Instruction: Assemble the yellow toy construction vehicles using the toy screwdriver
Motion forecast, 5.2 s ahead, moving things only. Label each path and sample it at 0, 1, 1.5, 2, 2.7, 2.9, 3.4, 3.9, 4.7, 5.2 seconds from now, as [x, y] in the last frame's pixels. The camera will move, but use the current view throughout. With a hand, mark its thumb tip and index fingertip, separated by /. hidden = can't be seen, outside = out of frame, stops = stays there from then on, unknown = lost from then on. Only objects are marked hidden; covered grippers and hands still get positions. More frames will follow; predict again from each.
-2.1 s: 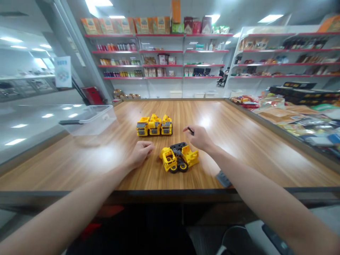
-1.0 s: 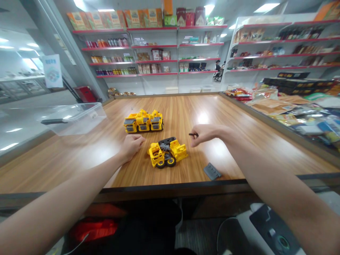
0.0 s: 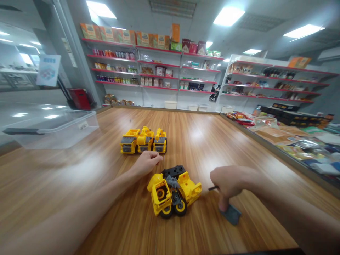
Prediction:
black toy screwdriver: [213, 188] [193, 174] [190, 170] [191, 169] [194, 169] [204, 184] [207, 181] [189, 211] [184, 216] [181, 219]
black toy chassis: [174, 171] [171, 173] [169, 174] [169, 175] [174, 171] [181, 170] stops
gray rectangular toy plate: [231, 214] [196, 189] [193, 187] [193, 189] [193, 189] [193, 189] hidden hidden hidden hidden
yellow toy truck bed: [190, 188] [190, 188] [190, 188] [190, 188] [190, 188] [182, 199] [191, 189] [187, 180] stops
yellow toy truck cab: [160, 194] [160, 194] [160, 194] [160, 194] [160, 194] [151, 194] [156, 190] [155, 189] stops
black and yellow toy wheel: [180, 207] [180, 207] [180, 207] [180, 207] [180, 207] [180, 207] [180, 207] [180, 207] [169, 224] [168, 228]
black and yellow toy wheel: [166, 210] [166, 210] [166, 210] [166, 210] [166, 210] [166, 210] [166, 210] [166, 210] [154, 217] [152, 220]
dark gray square toy plate: [176, 198] [176, 198] [176, 198] [176, 198] [176, 198] [176, 198] [176, 198] [176, 198] [164, 215] [164, 209]
left hand: [164, 157]/[157, 165] [168, 179]/[176, 172] [161, 162]/[158, 168] [167, 166]/[161, 174] [164, 173]/[165, 167] [146, 213]/[170, 172] [162, 202]/[175, 177] [163, 195]/[175, 177] [163, 193]/[175, 178] [161, 189]/[171, 177]
right hand: [224, 215]/[225, 197] [184, 176]/[196, 184] [183, 173]/[179, 171] [188, 178]/[174, 175] [186, 171]/[183, 169] [191, 204]/[185, 188] [199, 201]/[203, 194] [188, 199]/[182, 202] [176, 205]/[175, 208] [184, 208]/[185, 209]

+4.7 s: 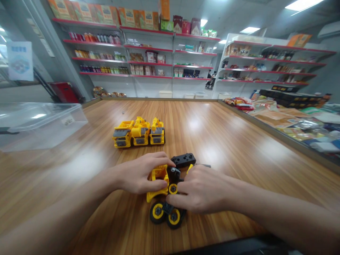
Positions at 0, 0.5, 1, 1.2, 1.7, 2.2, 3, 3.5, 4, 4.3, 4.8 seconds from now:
black toy screwdriver: [190, 206] [187, 210] [193, 177] [200, 152] hidden hidden hidden [187, 168] [187, 165] [189, 165] [185, 176]
black toy chassis: [184, 160] [184, 160] [184, 160] [182, 159] [177, 163] [181, 161] [182, 153] [155, 126] [159, 160] [153, 180] [157, 184]
yellow toy truck bed: [190, 169] [190, 169] [190, 169] [202, 170] hidden hidden hidden [212, 159] stops
yellow toy truck cab: [158, 181] [157, 181] [149, 172] [148, 172] [151, 173] [139, 154] stops
black toy cab insert: [173, 174] [173, 174] [173, 174] [173, 174] [173, 174] [173, 174] [173, 174] [173, 174] [179, 168] [183, 170] [183, 168]
left hand: [166, 185]/[177, 168] [163, 182]/[173, 168] [157, 170]/[165, 160] [156, 171]/[165, 162] [163, 178]/[169, 163] [168, 173]/[172, 161] [174, 161]/[176, 142] [144, 130]/[150, 121] [155, 144]/[166, 139] [160, 161]/[173, 160] [162, 169]/[175, 165]
right hand: [180, 197]/[180, 199] [189, 198]/[190, 199] [193, 173]/[188, 176] [191, 155]/[191, 155] [188, 162]/[178, 158] [188, 163]/[183, 157] [181, 163]/[181, 148] [177, 168]/[174, 154] [186, 166]/[180, 164] [189, 164]/[182, 164] [179, 197]/[186, 187]

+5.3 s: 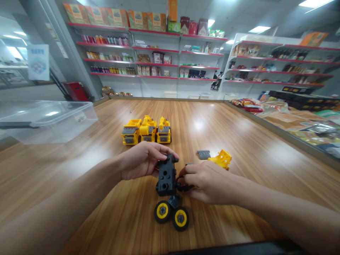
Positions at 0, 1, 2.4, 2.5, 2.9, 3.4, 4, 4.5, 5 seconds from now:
black toy screwdriver: [186, 188] [205, 158] [198, 170] [197, 172] [197, 173] [197, 174] [197, 173] [196, 173] [188, 170]
black toy chassis: [167, 175] [178, 173] [164, 185] [164, 187] [164, 187] [164, 188] [163, 189] [163, 189] [158, 186]
black and yellow toy wheel: [181, 183] [184, 154] [177, 169] [178, 171] [178, 173] [178, 173] [178, 174] [178, 174] [173, 168]
left hand: [167, 159]/[178, 157] [173, 158]/[185, 154] [185, 162]/[176, 174] [185, 163]/[176, 177] [184, 164]/[173, 179] [184, 164]/[174, 179] [184, 164]/[175, 178] [184, 164]/[175, 179] [179, 155]/[169, 169]
right hand: [190, 188]/[182, 186] [187, 160]/[188, 154] [188, 173]/[188, 175] [188, 175]/[189, 176] [188, 176]/[190, 178] [188, 177]/[189, 177] [187, 175]/[188, 176] [188, 176]/[189, 178] [185, 171]/[184, 172]

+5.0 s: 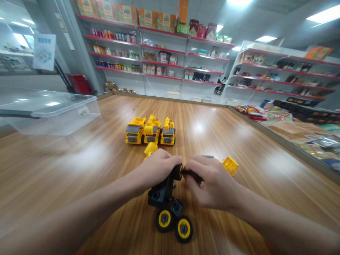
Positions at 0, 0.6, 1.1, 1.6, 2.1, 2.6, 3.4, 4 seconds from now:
black toy screwdriver: [193, 176] [198, 180] [197, 178] [199, 189] [200, 183] [203, 175] [203, 173] [203, 171]
black toy chassis: [161, 191] [162, 198] [163, 193] [163, 194] [164, 197] [170, 184] [169, 182] [173, 178]
black and yellow toy wheel: [177, 172] [179, 179] [178, 174] [180, 175] [182, 178] [183, 171] [183, 172] [186, 165]
left hand: [184, 159]/[173, 173] [184, 165]/[176, 182] [184, 161]/[174, 178] [184, 159]/[172, 177] [186, 161]/[173, 179] [179, 153]/[184, 166] [183, 161]/[187, 170] [183, 154]/[185, 159]
right hand: [189, 177]/[188, 178] [190, 182]/[189, 180] [186, 177]/[187, 179] [184, 175]/[189, 192] [186, 182]/[194, 195] [188, 175]/[198, 191] [187, 175]/[192, 190] [186, 171]/[186, 160]

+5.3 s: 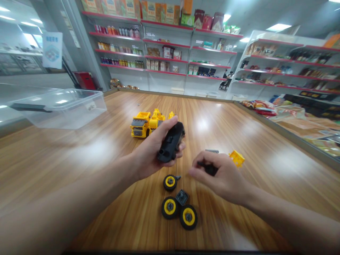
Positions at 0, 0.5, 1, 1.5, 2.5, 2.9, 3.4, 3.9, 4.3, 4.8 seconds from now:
black toy screwdriver: [208, 169] [200, 204] [207, 175] [212, 158] [206, 162] [207, 162] [195, 192] [192, 192] [194, 186] [211, 157]
black toy chassis: [171, 142] [174, 146] [174, 151] [176, 165] [177, 168] [175, 162] [174, 162] [175, 164] stops
black and yellow toy wheel: [189, 217] [190, 212] [194, 179] [197, 151] [191, 157] [187, 150] [185, 148] [187, 150] stops
left hand: [176, 116]/[188, 139] [178, 126]/[183, 137] [179, 132]/[183, 142] [185, 145]/[189, 156] [191, 147]/[195, 156] [191, 141]/[191, 149] [191, 140]/[187, 146] [191, 142]/[187, 148] [191, 143]/[187, 148] [193, 145]/[190, 150]
right hand: [190, 176]/[193, 173] [193, 235]/[184, 208] [192, 187]/[192, 174] [199, 153]/[198, 145] [192, 162]/[194, 150] [192, 162]/[194, 156] [187, 199]/[182, 194] [185, 196]/[182, 194] [188, 191]/[181, 188] [201, 157]/[200, 152]

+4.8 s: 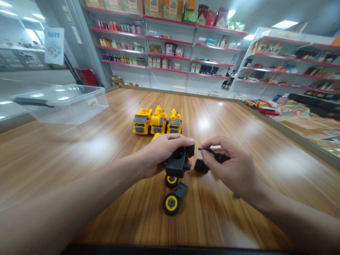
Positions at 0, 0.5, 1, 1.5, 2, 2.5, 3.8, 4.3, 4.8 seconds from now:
black toy screwdriver: [214, 154] [218, 159] [216, 159] [213, 166] stops
black toy chassis: [176, 162] [175, 169] [175, 166] [176, 170] stops
black and yellow toy wheel: [191, 149] [194, 158] [194, 154] [193, 158] [193, 160] [193, 161] [194, 158] [194, 162] [193, 161]
left hand: [196, 142]/[192, 147] [200, 147]/[198, 155] [198, 145]/[196, 155] [200, 149]/[195, 154] [200, 153]/[194, 155] [199, 153]/[194, 155] [202, 150]/[196, 152] [201, 153]/[196, 156] [200, 153]/[195, 156]
right hand: [203, 154]/[202, 150] [200, 157]/[203, 155] [199, 155]/[202, 161] [200, 161]/[208, 174] [199, 164]/[206, 175] stops

